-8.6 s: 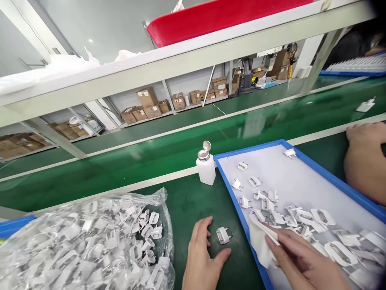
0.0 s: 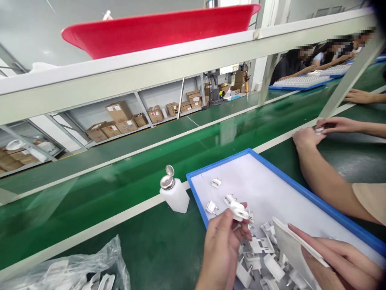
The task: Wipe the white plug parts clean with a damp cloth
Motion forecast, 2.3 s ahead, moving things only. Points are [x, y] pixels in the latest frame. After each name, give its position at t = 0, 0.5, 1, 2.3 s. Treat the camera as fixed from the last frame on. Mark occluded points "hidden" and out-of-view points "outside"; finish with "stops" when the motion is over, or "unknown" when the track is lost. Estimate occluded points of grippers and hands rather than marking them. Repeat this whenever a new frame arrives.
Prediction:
white wiping cloth: hidden [257, 257] [216, 240] [194, 261]
white two-pin plug part: hidden hidden outside [177, 286]

